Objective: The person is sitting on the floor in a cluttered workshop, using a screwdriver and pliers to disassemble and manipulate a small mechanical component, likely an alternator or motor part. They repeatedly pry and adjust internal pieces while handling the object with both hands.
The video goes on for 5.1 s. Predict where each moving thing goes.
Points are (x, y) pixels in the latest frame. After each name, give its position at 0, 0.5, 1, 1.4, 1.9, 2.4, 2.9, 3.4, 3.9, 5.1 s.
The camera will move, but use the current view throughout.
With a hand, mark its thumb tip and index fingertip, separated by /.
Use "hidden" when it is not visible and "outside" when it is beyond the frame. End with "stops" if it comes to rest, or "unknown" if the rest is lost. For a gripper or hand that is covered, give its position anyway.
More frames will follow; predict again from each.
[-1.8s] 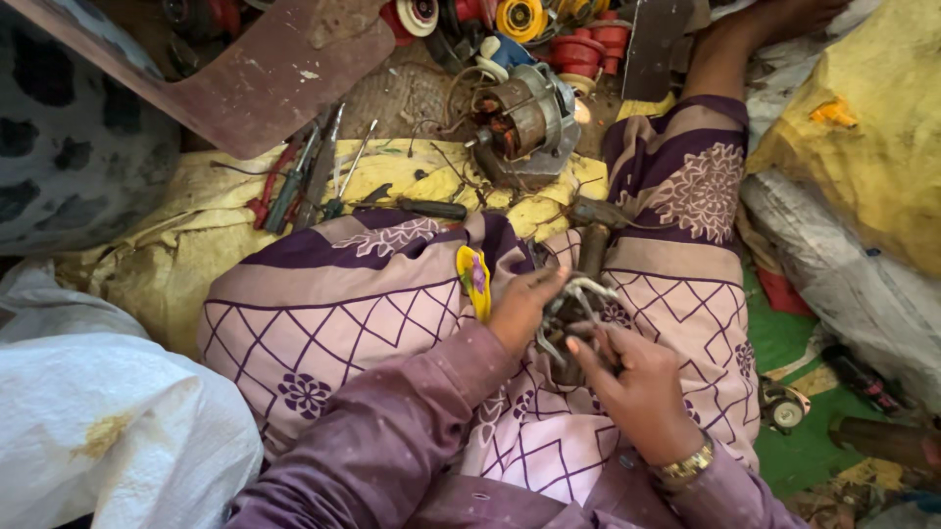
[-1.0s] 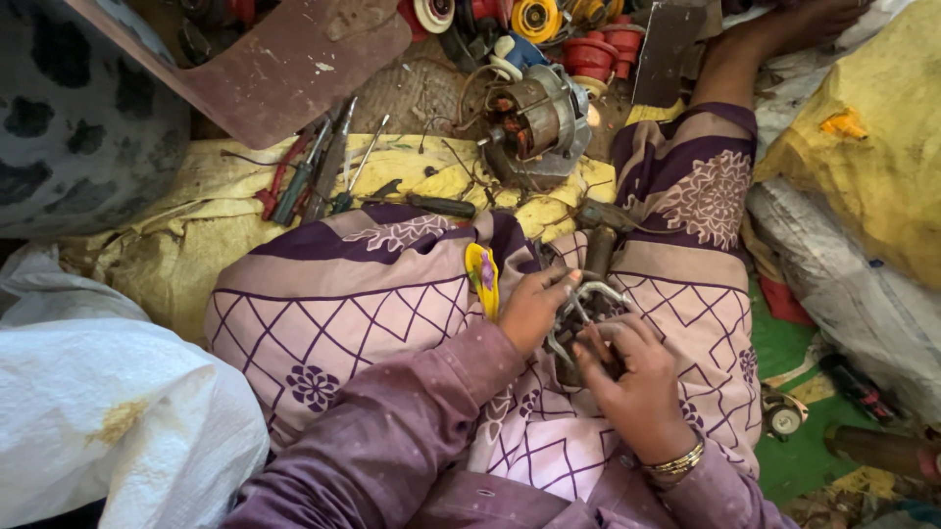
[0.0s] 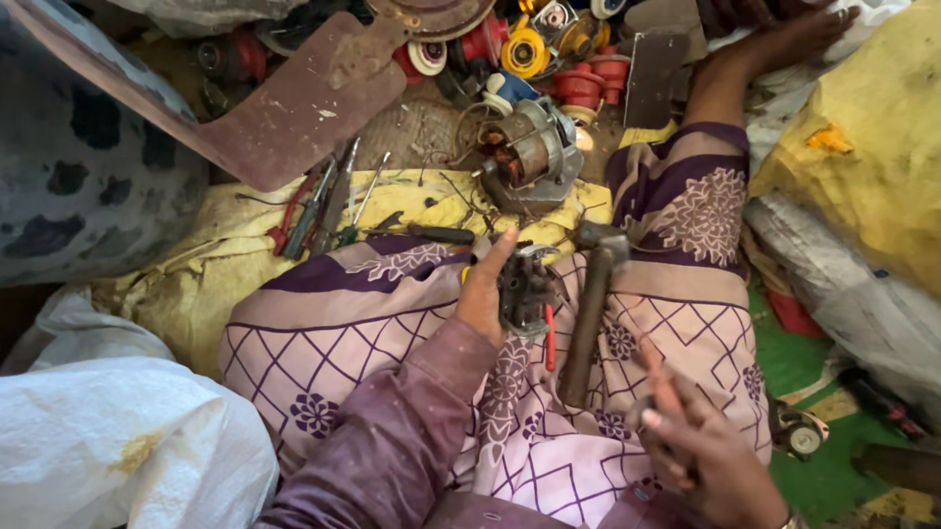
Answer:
long red-handled screwdriver: (660, 385) (598, 384) (598, 385) (598, 389) (599, 382) (625, 371) (632, 358) (642, 351) (635, 351) (626, 359)
left hand: (507, 236)/(531, 257) (505, 240)/(526, 252) (516, 243)/(531, 263) (515, 245)/(528, 263) (514, 256)/(521, 268) (505, 247)/(517, 253) (494, 244)/(507, 248) stops
right hand: (652, 421)/(639, 368) (634, 444)/(617, 411) (651, 433)/(615, 406) (657, 435)/(620, 415) (623, 438)/(620, 394) (665, 413)/(670, 379) (687, 410)/(687, 382) (687, 394)/(698, 369) (691, 411)/(693, 388) (670, 397)/(673, 374)

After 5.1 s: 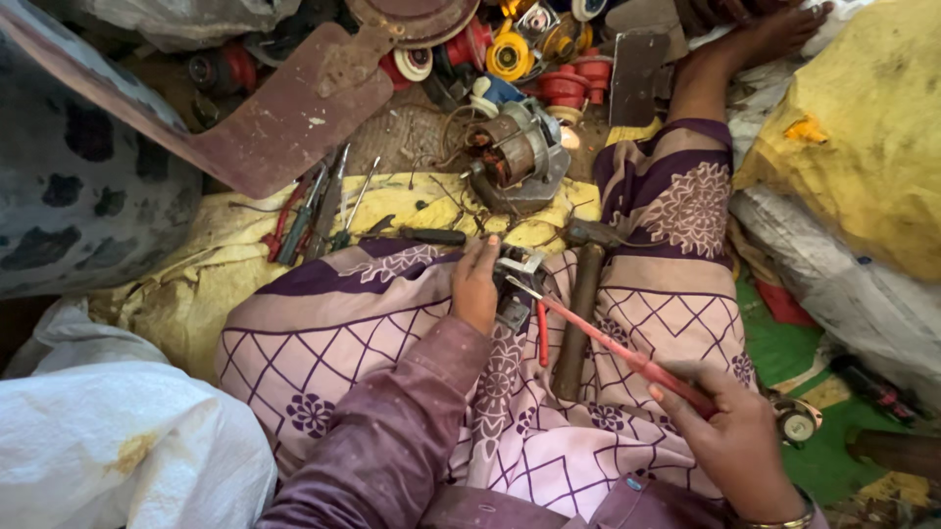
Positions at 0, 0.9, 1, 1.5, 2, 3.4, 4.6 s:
small dark motor part with metal brackets: (516, 285) (534, 299) (536, 295) (536, 291) (519, 285) (523, 280) (559, 309)
long red-handled screwdriver: (617, 350) (601, 406) stops
left hand: (493, 243)/(501, 244) (522, 255)/(529, 269) (522, 256)/(527, 272) (521, 252)/(524, 267) (487, 235)/(512, 242) (493, 242)/(522, 241) (552, 279)/(575, 272)
right hand: (664, 387)/(667, 365) (582, 332)/(587, 312) (553, 312)/(558, 293) (542, 294)/(544, 282) (544, 299)/(551, 281) (583, 356)/(612, 298) (631, 327)/(634, 309)

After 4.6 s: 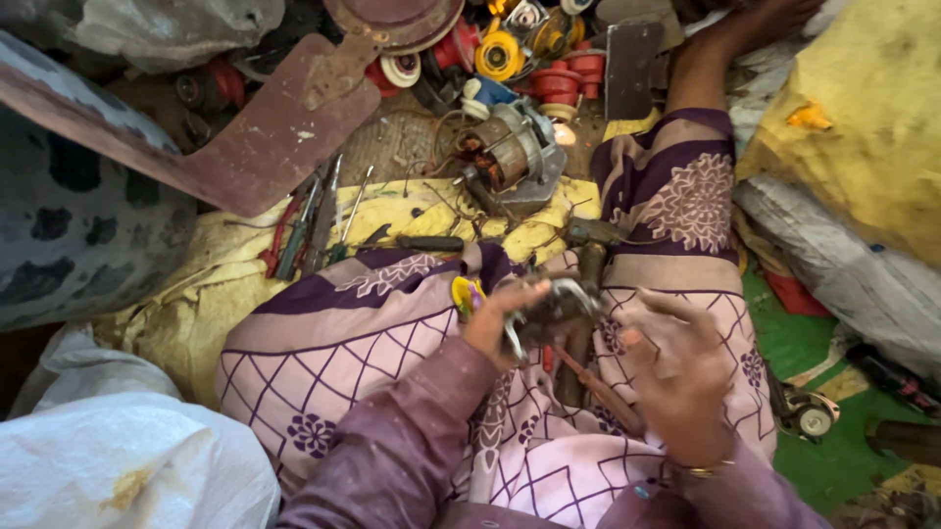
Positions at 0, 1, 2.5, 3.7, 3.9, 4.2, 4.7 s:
small dark motor part with metal brackets: (551, 313) (519, 292) (519, 294) (493, 278) stops
long red-handled screwdriver: (595, 386) (584, 400) (575, 401) (609, 386) (622, 375) (622, 381) (627, 386)
left hand: (542, 283)/(566, 274) (508, 255)/(528, 248) (514, 262)/(521, 254) (470, 255)/(478, 236) (472, 254)/(479, 237) (475, 253)/(486, 233) (470, 250)/(485, 230)
right hand: (623, 331)/(625, 311) (640, 452)/(619, 415) (628, 431)/(615, 398) (632, 417)/(620, 393) (631, 414)/(632, 383) (634, 410)/(626, 377) (638, 396)/(624, 387)

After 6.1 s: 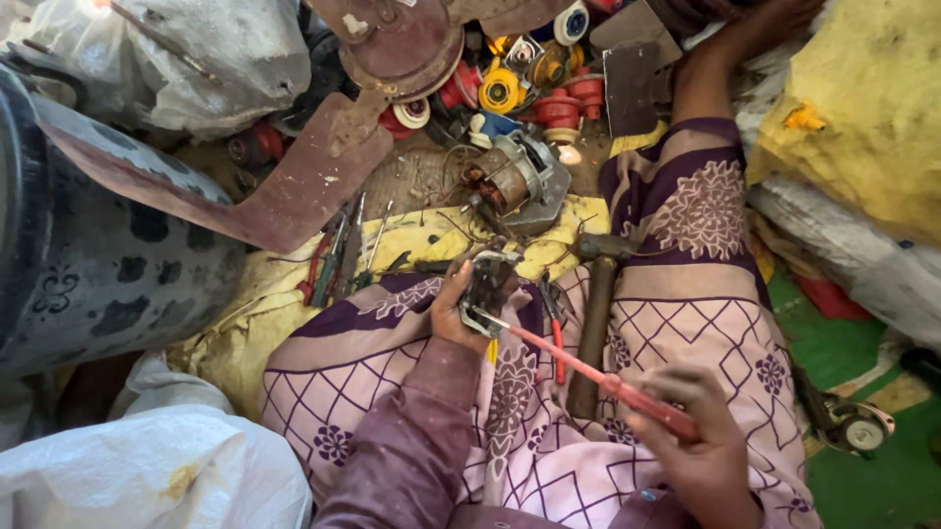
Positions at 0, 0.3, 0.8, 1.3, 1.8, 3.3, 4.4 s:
small dark motor part with metal brackets: (488, 291) (492, 289) (490, 287) (514, 293) (505, 285) (544, 331) (526, 328)
long red-handled screwdriver: (600, 378) (589, 376) (585, 374) (585, 377) (578, 382) (639, 342) (627, 400)
left hand: (462, 265)/(480, 245) (468, 266)/(481, 244) (470, 263)/(484, 244) (498, 272)/(509, 256) (519, 291)/(517, 272) (529, 289)/(557, 276) (526, 283)/(542, 303)
right hand: (645, 416)/(646, 383) (639, 399)/(622, 383) (636, 395)/(623, 381) (612, 407)/(614, 381) (597, 411)/(604, 387) (614, 382)/(617, 368) (667, 465)/(673, 418)

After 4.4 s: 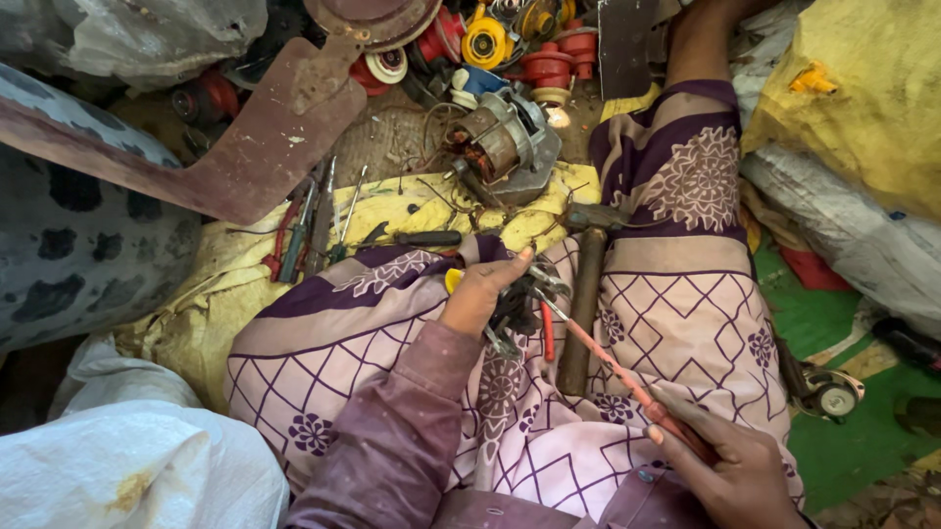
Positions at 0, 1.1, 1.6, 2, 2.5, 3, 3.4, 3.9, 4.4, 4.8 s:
left hand: (520, 256)/(536, 276) (533, 263)/(543, 286) (534, 265)/(543, 284) (542, 271)/(547, 286) (541, 270)/(539, 285) (532, 262)/(539, 277) (530, 260)/(542, 271) (530, 261)/(547, 277) (532, 262)/(548, 279) (537, 270)/(541, 281)
right hand: (663, 441)/(669, 394) (672, 432)/(651, 399) (675, 427)/(652, 401) (679, 426)/(648, 405) (654, 433)/(652, 392) (655, 426)/(638, 393) (672, 428)/(642, 396) (673, 423)/(647, 399) (674, 427)/(645, 400) (678, 418)/(653, 402)

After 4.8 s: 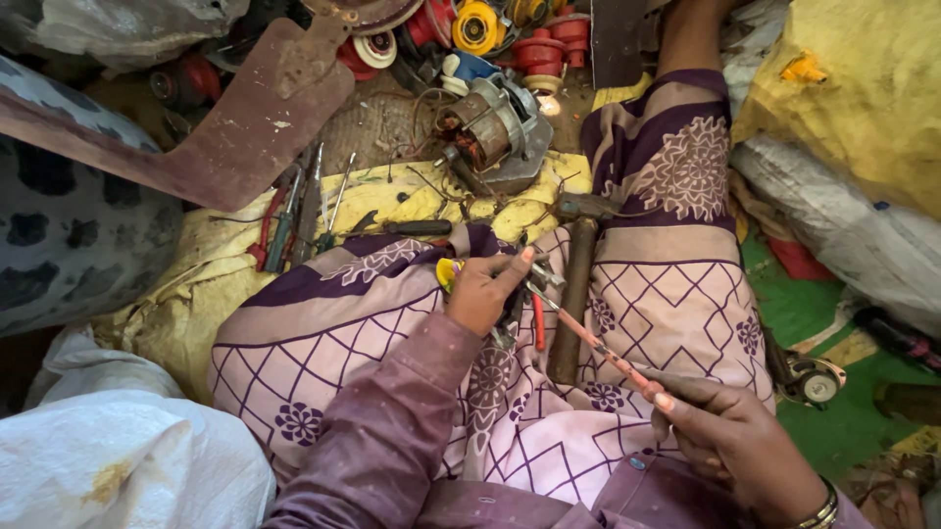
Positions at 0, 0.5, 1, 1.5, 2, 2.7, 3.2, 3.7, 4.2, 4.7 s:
small dark motor part with metal brackets: (522, 294) (516, 289) (515, 288) (516, 280) (510, 310) (516, 311) (516, 307) (515, 302) (512, 301) (507, 287)
long red-handled screwdriver: (613, 359) (606, 351) (605, 346) (620, 347) (614, 370) (618, 366) (616, 369) (614, 359) (597, 348) (613, 345)
left hand: (529, 260)/(533, 271) (518, 254)/(528, 264) (515, 255)/(521, 265) (491, 237)/(523, 236) (506, 256)/(530, 272) (529, 261)/(536, 269) (536, 265)/(535, 276) (525, 263)/(524, 272) (513, 256)/(516, 262) (480, 226)/(503, 254)
right hand: (668, 406)/(643, 390) (650, 398)/(641, 366) (646, 402)/(639, 362) (652, 399)/(649, 364) (656, 429)/(654, 378) (657, 421)/(657, 379) (658, 424)/(658, 382) (649, 403)/(636, 377) (648, 397)/(604, 337) (645, 377)/(640, 313)

